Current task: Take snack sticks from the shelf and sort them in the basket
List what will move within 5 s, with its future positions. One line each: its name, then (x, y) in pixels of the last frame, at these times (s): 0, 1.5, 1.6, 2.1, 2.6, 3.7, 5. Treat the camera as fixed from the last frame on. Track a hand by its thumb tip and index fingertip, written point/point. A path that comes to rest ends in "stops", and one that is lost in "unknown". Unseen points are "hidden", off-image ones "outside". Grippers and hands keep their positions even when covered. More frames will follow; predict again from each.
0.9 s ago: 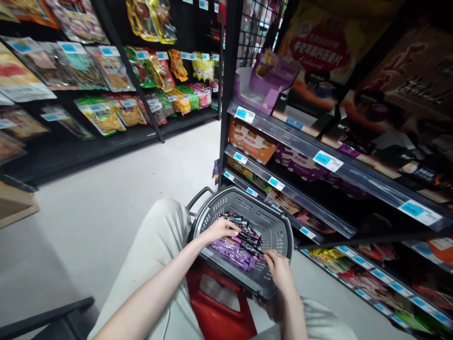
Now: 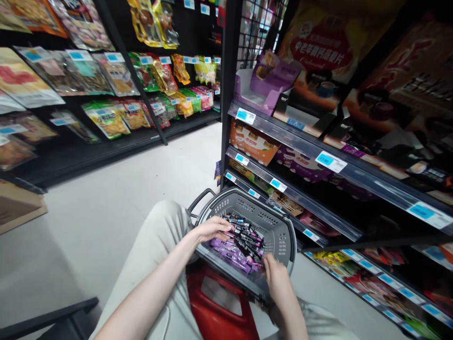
bunch of black snack sticks: (247, 246) (259, 242) (260, 244) (255, 249) (254, 249) (239, 268) (235, 277)
left hand: (232, 230)/(234, 230) (241, 231)/(243, 229) (241, 231)/(244, 229) (247, 248)/(249, 239) (249, 247)/(250, 249) (250, 268)/(253, 271) (252, 268)/(245, 268)
right hand: (265, 260)/(260, 264) (279, 251)/(278, 253) (280, 252)/(278, 254) (269, 254)/(268, 253) (268, 257)/(266, 257) (264, 258)/(261, 256) (262, 251)/(263, 248)

